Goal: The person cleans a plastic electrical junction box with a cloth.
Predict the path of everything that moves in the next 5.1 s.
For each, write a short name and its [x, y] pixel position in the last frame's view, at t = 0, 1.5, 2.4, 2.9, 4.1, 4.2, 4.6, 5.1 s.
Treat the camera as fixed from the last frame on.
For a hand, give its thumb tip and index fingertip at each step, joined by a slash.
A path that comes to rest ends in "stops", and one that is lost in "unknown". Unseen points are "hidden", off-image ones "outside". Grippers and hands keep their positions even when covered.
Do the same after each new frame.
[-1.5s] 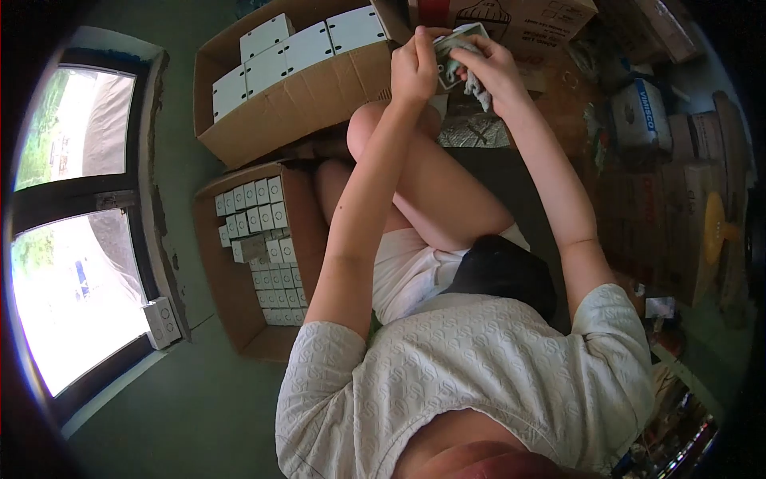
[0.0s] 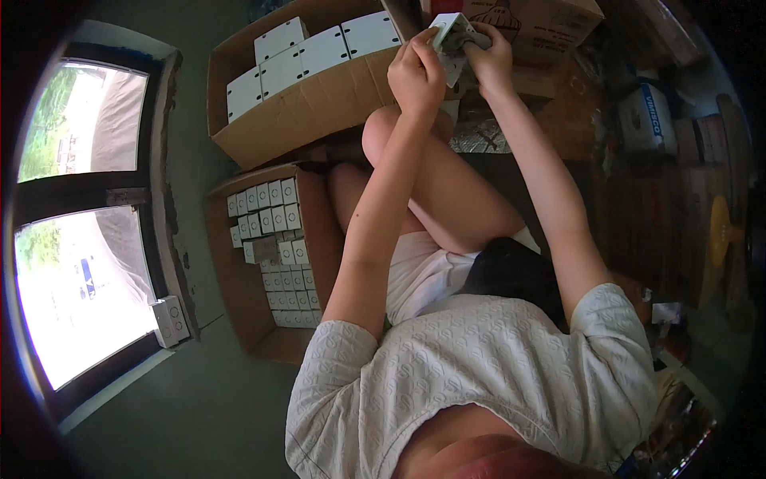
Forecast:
gray-green cleaning cloth: [467, 43] [458, 102] [455, 251] [478, 207] [482, 185] [485, 176] [448, 181] [374, 122]
white plastic junction box: [449, 43] [448, 50] [132, 315] [154, 330] stops
white plastic junction box: [286, 253] [286, 253] [286, 253] [286, 253] [286, 253] [286, 253] [293, 251] [275, 203]
left hand: [418, 40]/[434, 31] [400, 39]/[425, 36] [142, 322]/[122, 322] [159, 328]/[145, 323] [289, 265]/[304, 257] [279, 258]/[278, 256] [284, 235]/[288, 253] [252, 225]/[263, 201]
right hand: [462, 42]/[469, 26] [445, 82]/[443, 73] [462, 238]/[463, 237] [490, 191]/[485, 187] [500, 179]/[494, 171] [499, 174]/[497, 163] [450, 168]/[443, 157] [368, 105]/[363, 103]

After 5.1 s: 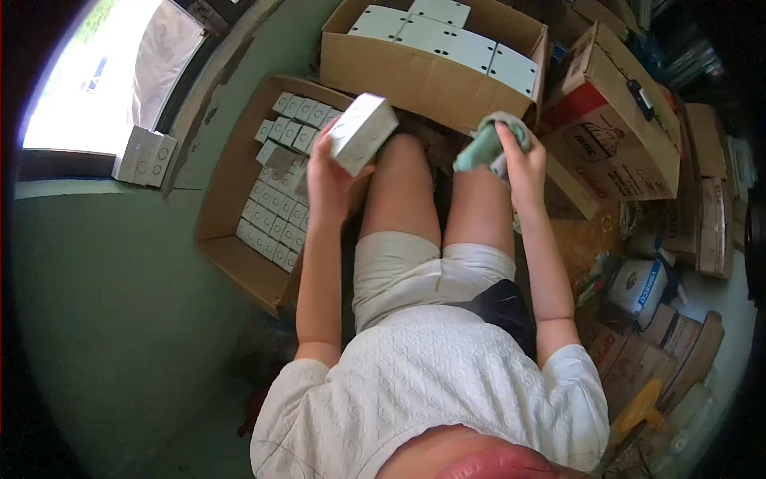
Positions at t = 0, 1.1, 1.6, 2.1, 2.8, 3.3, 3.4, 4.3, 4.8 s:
gray-green cleaning cloth: [491, 141] [518, 106] [545, 79] [563, 103] [527, 106] [557, 124] [544, 124] [526, 126] [548, 136]
white plastic junction box: [361, 132] [537, 105] [525, 104] [512, 94] [517, 125] [524, 122] [518, 118] [513, 126] [512, 126]
left hand: [327, 133]/[344, 121] [518, 131]/[514, 95] [518, 113]/[516, 82] [499, 114]/[500, 79] [527, 145]/[509, 87] [525, 149]/[521, 86] [519, 143]/[516, 83] [503, 138]/[519, 93] [514, 132]/[485, 94]
right hand: [500, 127]/[494, 121] [528, 144]/[524, 125] [551, 126]/[550, 90] [575, 126]/[573, 106] [553, 136]/[544, 106] [563, 130]/[569, 111] [537, 142]/[545, 119] [526, 127]/[530, 108] [551, 119]/[549, 98]

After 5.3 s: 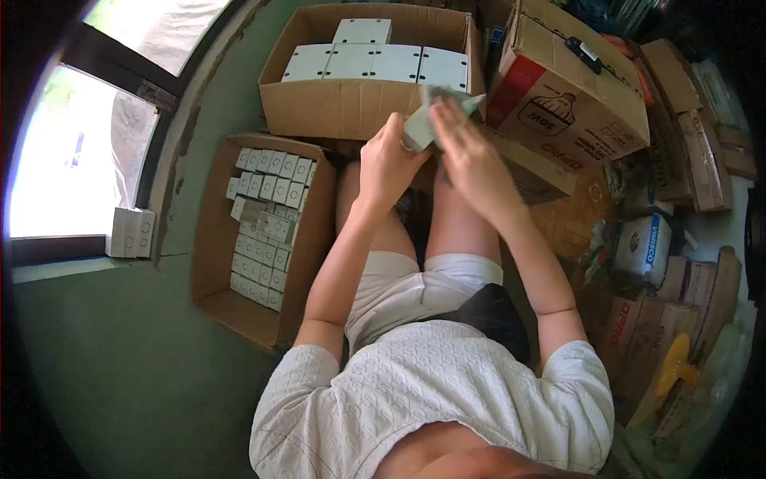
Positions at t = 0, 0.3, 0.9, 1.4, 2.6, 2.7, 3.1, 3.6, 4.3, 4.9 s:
gray-green cleaning cloth: [448, 103] [414, 111] [475, 92] [459, 107] [423, 126] [429, 130] [436, 125] [444, 119] [418, 136] [455, 147]
white plastic junction box: [423, 126] [427, 102] [434, 113] [425, 131] [420, 118] [411, 118] [428, 125] [418, 135] [438, 120] [437, 149]
left hand: [428, 144]/[405, 129] [412, 129]/[399, 120] [436, 135]/[408, 124] [415, 115]/[419, 124] [375, 105]/[400, 112] [365, 104]/[391, 110] [380, 104]/[405, 112] [380, 111]/[404, 116] [393, 110]/[411, 116] [420, 117]/[436, 130]
right hand: [449, 143]/[432, 107] [426, 151]/[406, 112] [463, 122]/[459, 78] [448, 140]/[444, 98] [441, 165]/[425, 125] [444, 169]/[429, 130] [448, 168]/[432, 132] [452, 161]/[440, 121] [447, 179]/[423, 140] [432, 176]/[450, 115]

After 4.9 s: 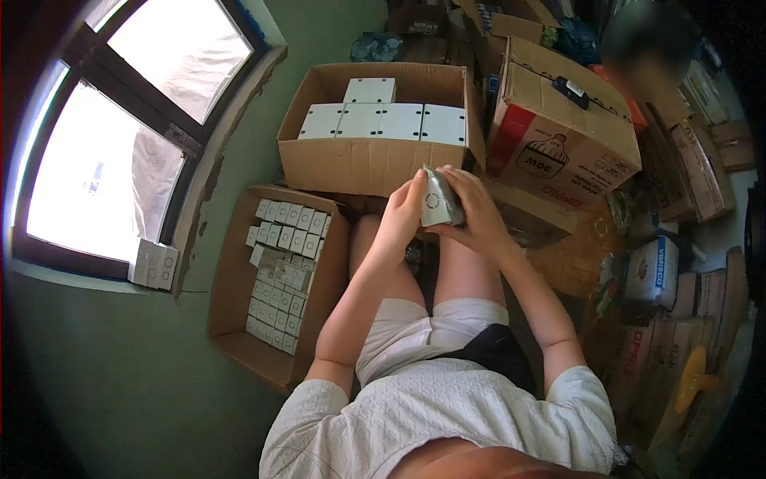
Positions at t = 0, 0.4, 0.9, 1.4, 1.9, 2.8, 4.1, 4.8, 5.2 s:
gray-green cleaning cloth: [450, 199] [465, 194] [466, 165] [435, 186] [430, 209] [461, 226] [437, 243] [464, 245] [442, 210]
white plastic junction box: [436, 201] [439, 191] [439, 189] [434, 219] [403, 186] [365, 259] [132, 259] stops
white plastic junction box: [266, 257] [266, 257] [266, 257] [266, 257] [266, 257] [266, 257] [260, 259] [261, 266] [387, 203]
left hand: [419, 173]/[434, 184] [456, 205]/[421, 169] [456, 218]/[427, 170] [437, 247]/[415, 190] [419, 202]/[389, 176] [350, 264]/[346, 229] [257, 263]/[245, 253] [266, 269]/[251, 268] [397, 227]/[370, 210]
right hand: [431, 225]/[445, 170] [459, 184]/[456, 177] [477, 177]/[462, 170] [450, 191]/[444, 199] [441, 203]/[428, 206] [479, 193]/[460, 196] [445, 242]/[445, 235] [458, 223]/[461, 238] [444, 217]/[449, 203]

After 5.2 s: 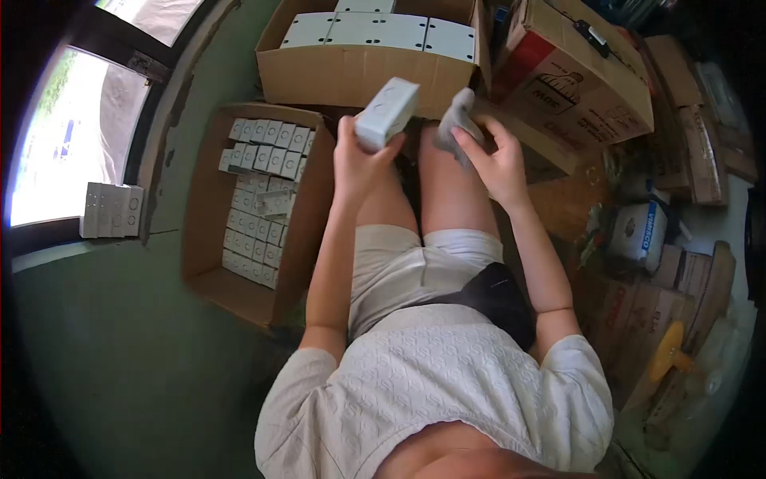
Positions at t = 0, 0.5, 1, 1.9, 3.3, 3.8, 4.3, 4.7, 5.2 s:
gray-green cleaning cloth: [457, 123] [495, 68] [465, 106] [524, 106] [464, 148] [530, 125] [496, 149] [496, 142] [466, 109]
white plastic junction box: [387, 113] [469, 83] [468, 91] [491, 111] [461, 120] [469, 118] [486, 101] [451, 113] [465, 137]
left hand: [398, 140]/[366, 120] [459, 104]/[459, 62] [459, 110]/[453, 77] [486, 139]/[490, 96] [470, 142]/[457, 91] [478, 148]/[462, 90] [447, 112]/[454, 89] [426, 99]/[447, 97] [451, 111]/[463, 104]
right hand: [460, 131]/[465, 116] [498, 100]/[494, 67] [476, 133]/[469, 100] [515, 132]/[514, 99] [492, 158]/[472, 134] [521, 126]/[513, 112] [475, 133]/[473, 128] [494, 148]/[495, 126] [493, 142]/[468, 112]

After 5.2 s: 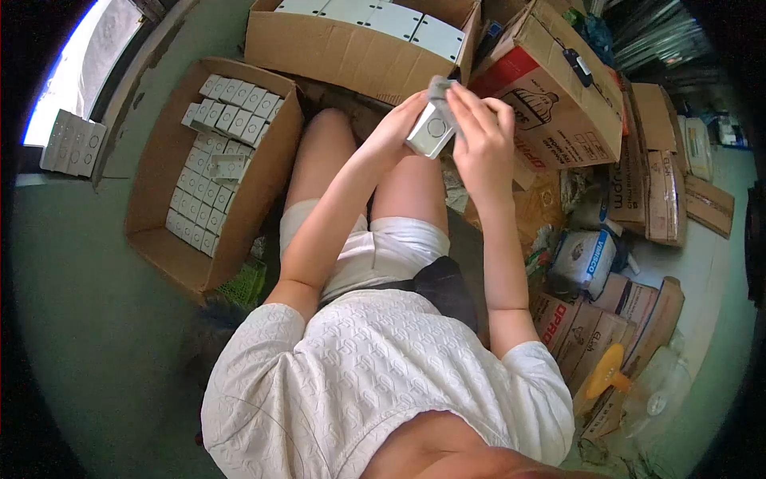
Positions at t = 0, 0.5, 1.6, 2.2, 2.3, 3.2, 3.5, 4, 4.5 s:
gray-green cleaning cloth: [442, 96] [403, 124] [456, 132] [451, 126] [448, 119] [435, 111] [436, 112] [430, 109] [425, 111]
white plastic junction box: [433, 125] [423, 101] [419, 141] [414, 129] [413, 130] [405, 130] [405, 131] [400, 129] [397, 131]
left hand: [425, 97]/[439, 95] [410, 84]/[427, 81] [485, 357]/[643, 289] [482, 226]/[639, 233] [518, 263]/[632, 269] unknown
right hand: [461, 132]/[444, 98] [437, 151]/[416, 123] [444, 118]/[440, 117] [435, 107]/[433, 104] [433, 109]/[432, 105] [418, 110]/[425, 102] [419, 111]/[424, 105] [412, 109]/[422, 102] [406, 112]/[417, 104]

